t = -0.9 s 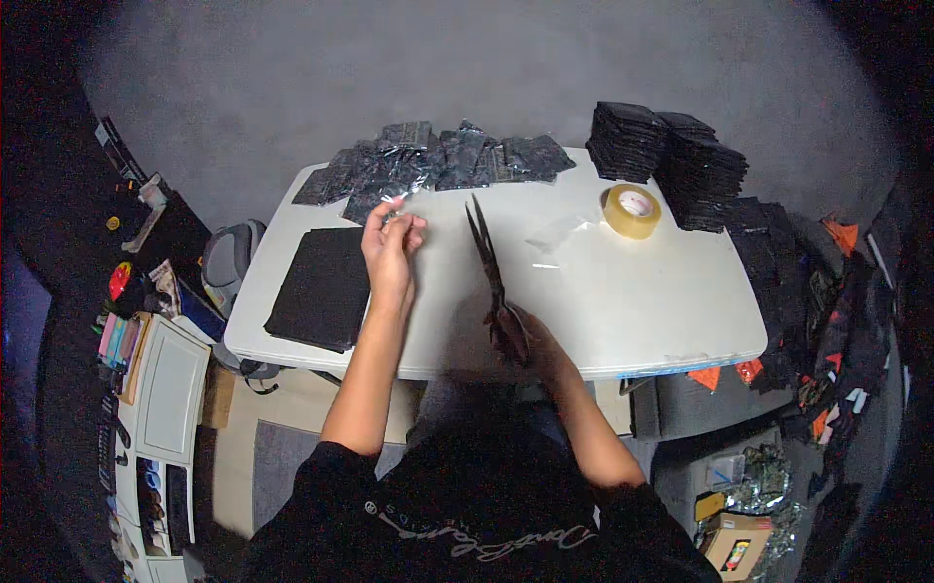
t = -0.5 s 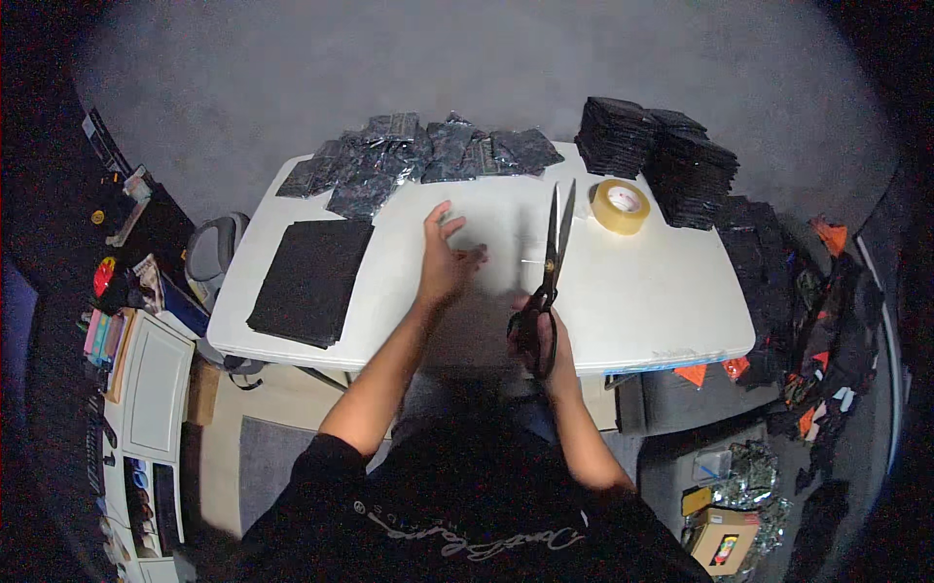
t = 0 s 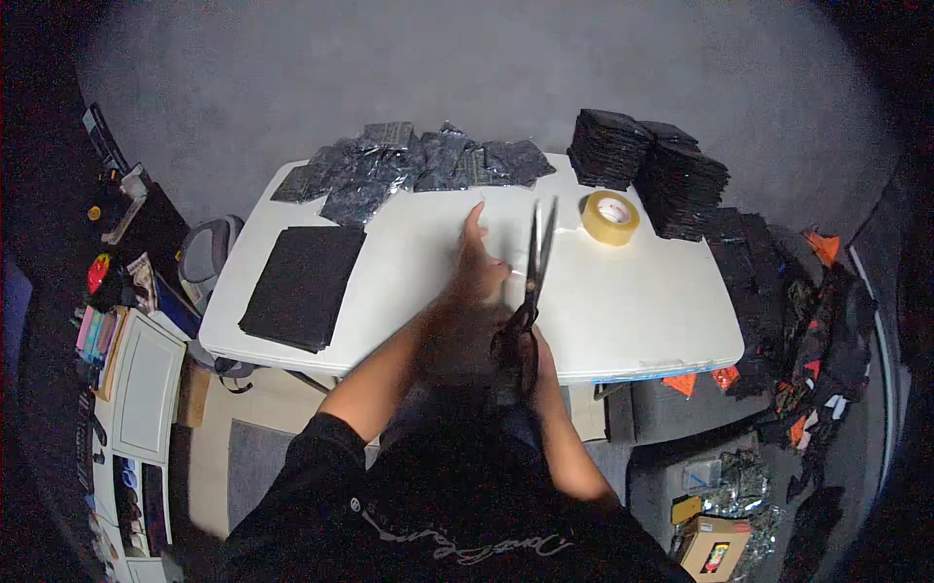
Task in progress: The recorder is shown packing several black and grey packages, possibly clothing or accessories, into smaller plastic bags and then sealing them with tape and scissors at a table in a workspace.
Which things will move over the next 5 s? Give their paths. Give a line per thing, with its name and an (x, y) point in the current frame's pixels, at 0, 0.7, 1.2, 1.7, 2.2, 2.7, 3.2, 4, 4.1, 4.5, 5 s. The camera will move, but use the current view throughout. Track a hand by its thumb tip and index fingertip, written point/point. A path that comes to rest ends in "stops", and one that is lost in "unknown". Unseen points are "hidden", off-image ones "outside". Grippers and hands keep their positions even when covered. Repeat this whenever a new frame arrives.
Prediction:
large black scissors: (528, 303) (482, 330) (482, 302) (485, 302) (485, 302) (485, 302) (481, 300) (517, 317) (527, 305) (523, 323) (498, 298)
strip of clear tape: (546, 248) (536, 225) (541, 221) (541, 227) (534, 231) (518, 230) (507, 224) (492, 228) (494, 224) (504, 220) (503, 223)
left hand: (502, 260)/(480, 204) (495, 229)/(511, 187) (513, 224)/(505, 175) (513, 226)/(505, 174) (491, 245)/(456, 190) (475, 246)/(447, 171) (447, 228)/(415, 168) (430, 218)/(405, 182) (427, 217)/(403, 183) (435, 209)/(409, 172) (441, 211)/(412, 174)
right hand: (523, 329)/(504, 317) (524, 352)/(527, 321) (510, 322)/(516, 285) (520, 263)/(515, 266) (527, 253)/(526, 249) (511, 283)/(511, 270) (522, 320)/(519, 288) (557, 328)/(561, 321) (557, 334)/(557, 337) (537, 344)/(517, 371) (502, 315)/(498, 347)

